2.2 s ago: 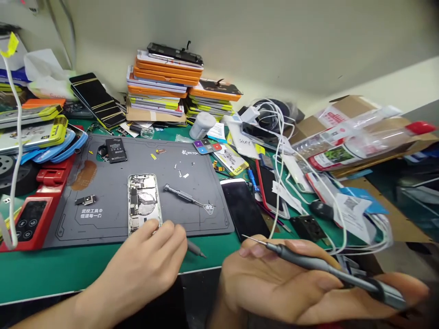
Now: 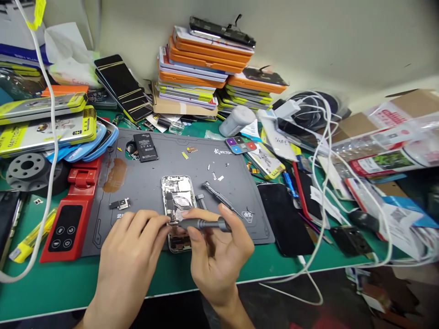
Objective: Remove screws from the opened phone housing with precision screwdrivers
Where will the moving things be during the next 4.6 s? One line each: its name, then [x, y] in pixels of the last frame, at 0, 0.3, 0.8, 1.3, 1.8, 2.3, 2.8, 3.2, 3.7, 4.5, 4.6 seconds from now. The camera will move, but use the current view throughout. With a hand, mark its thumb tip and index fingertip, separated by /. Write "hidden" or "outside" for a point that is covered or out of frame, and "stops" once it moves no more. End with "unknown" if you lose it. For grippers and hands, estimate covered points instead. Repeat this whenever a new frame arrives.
gray precision screwdriver: [200, 224] [209, 221] [196, 221] [205, 221] [210, 217] [227, 222] [232, 227] [234, 228] [229, 236] [188, 230] [189, 230]
left hand: [164, 228]/[166, 224] [162, 231]/[167, 229] [162, 230]/[164, 230] [168, 226]/[171, 226] [169, 226]/[171, 227] [153, 220]/[151, 219] [145, 195]/[142, 198] [139, 197]/[144, 196] [172, 240]/[168, 233] [160, 236]/[164, 232] [160, 236]/[165, 232]
right hand: [190, 231]/[221, 209] [196, 227]/[232, 208] [195, 229]/[206, 209] [193, 229]/[228, 210] [200, 226]/[227, 201] [214, 230]/[251, 206] [217, 234]/[257, 209] [220, 235]/[261, 210] [213, 229]/[206, 215] [183, 228]/[177, 227] [183, 229]/[178, 227]

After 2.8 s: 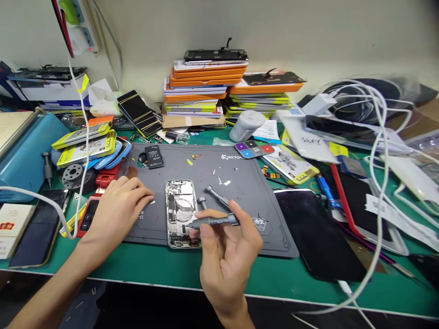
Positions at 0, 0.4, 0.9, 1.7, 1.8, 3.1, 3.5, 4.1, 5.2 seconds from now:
gray precision screwdriver: [213, 221] [214, 222] [211, 229] [188, 228] [188, 228] [182, 227] [181, 228] [181, 230] [189, 228]
left hand: [150, 194]/[150, 198] [147, 197]/[152, 197] [168, 231]/[166, 227] [159, 228]/[164, 226] [159, 228]/[164, 226] [156, 228]/[162, 227] [158, 228]/[163, 227] [158, 227]/[163, 225] [161, 230]/[165, 231]
right hand: [204, 229]/[230, 204] [206, 230]/[232, 205] [197, 222]/[193, 210] [183, 226]/[178, 225] [183, 227]/[179, 225] [181, 235]/[187, 223] [177, 235]/[184, 225] [176, 235]/[183, 225] [187, 235]/[197, 221]

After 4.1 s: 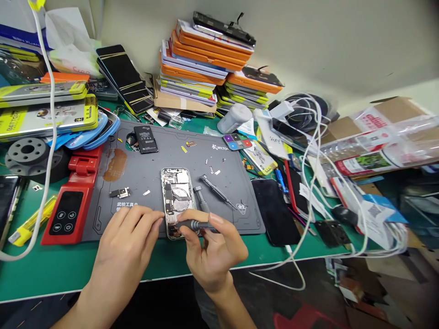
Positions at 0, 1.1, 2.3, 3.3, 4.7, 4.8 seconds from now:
gray precision screwdriver: [195, 225] [201, 222] [205, 224] [228, 221] [198, 211] [195, 209]
left hand: [156, 222]/[161, 218] [160, 224]/[165, 226] [168, 229]/[172, 226] [142, 207]/[141, 207] [161, 229]/[166, 224] [160, 230]/[166, 224]
right hand: [182, 230]/[206, 222] [193, 227]/[223, 215] [195, 229]/[233, 217] [217, 227]/[265, 210] [186, 218]/[222, 200] [184, 217]/[216, 198]

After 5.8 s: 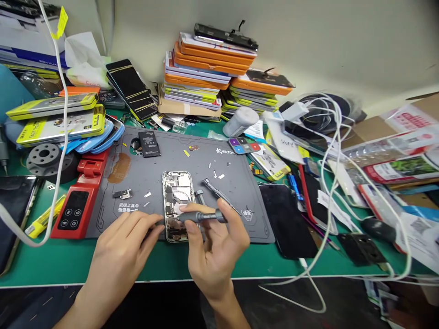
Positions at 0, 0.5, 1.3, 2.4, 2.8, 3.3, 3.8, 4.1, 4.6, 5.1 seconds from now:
gray precision screwdriver: [199, 217] [276, 216] [214, 208] stops
silver precision screwdriver with dark cap: [219, 193] [219, 193] [260, 210] [188, 233] [189, 232] [194, 233] [207, 234] [230, 234] [243, 239] [248, 238]
left hand: [160, 227]/[162, 223] [156, 229]/[159, 230] [155, 229]/[154, 235] [154, 229]/[156, 239] [154, 230]/[156, 238] [157, 230]/[157, 236] [163, 235]/[168, 233] [164, 232]/[164, 231] [167, 219]/[172, 227] [168, 219]/[175, 225]
right hand: [187, 225]/[217, 203] [256, 206]/[274, 184] [233, 210]/[283, 191] [189, 238]/[196, 226] [190, 236]/[197, 223] [193, 239]/[208, 227] [194, 238]/[224, 226] [214, 233]/[256, 221] [226, 237]/[275, 228] [232, 239]/[280, 227]

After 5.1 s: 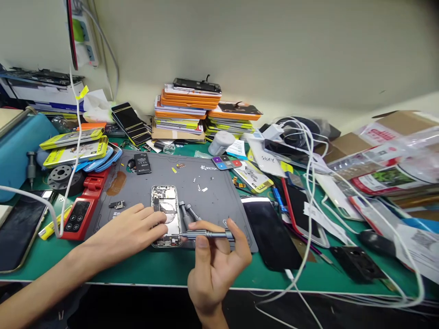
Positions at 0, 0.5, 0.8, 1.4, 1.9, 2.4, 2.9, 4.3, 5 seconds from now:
silver precision screwdriver with dark cap: [207, 235] [205, 235] [203, 234] [202, 232] [180, 235] [169, 227] [159, 230] [180, 226] [170, 234]
left hand: [155, 226]/[161, 231] [116, 220]/[119, 224] [113, 222]/[118, 224] [101, 220]/[118, 216] [135, 252]/[141, 246] [146, 242]/[150, 241] [146, 241]/[151, 241] [148, 236]/[150, 242] [149, 236]/[146, 250]
right hand: [201, 239]/[227, 224] [197, 239]/[225, 224] [194, 238]/[222, 223] [194, 234]/[221, 219] [172, 239]/[191, 228] [163, 232]/[172, 216] [165, 240]/[156, 220] [179, 233]/[191, 214] [169, 236]/[170, 223]

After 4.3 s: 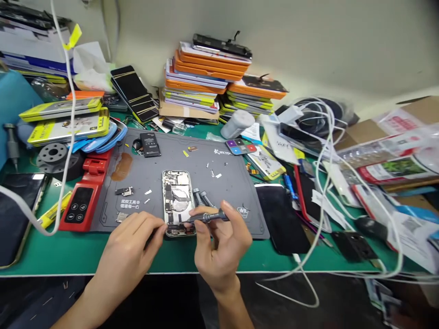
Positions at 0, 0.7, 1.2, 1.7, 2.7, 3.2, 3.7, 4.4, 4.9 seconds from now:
silver precision screwdriver with dark cap: [204, 218] [193, 226] [198, 225] [204, 232] [214, 223] [183, 225] [194, 238] [150, 170] [259, 198]
small black phone part: hidden hidden hidden hidden hidden hidden [170, 230] [133, 176] [138, 175]
left hand: [163, 227]/[165, 232] [164, 226]/[160, 241] [165, 227]/[163, 237] [166, 230]/[173, 227] [159, 224]/[169, 222] [159, 231]/[164, 232] [114, 247]/[121, 247] [119, 235]/[121, 237] [120, 233]/[119, 228]
right hand: [199, 223]/[224, 206] [187, 226]/[198, 216] [201, 235]/[212, 219] [198, 237]/[224, 226] [208, 222]/[199, 202] [180, 224]/[172, 226] [181, 233]/[176, 229] [143, 172]/[141, 173] [248, 200]/[270, 179]

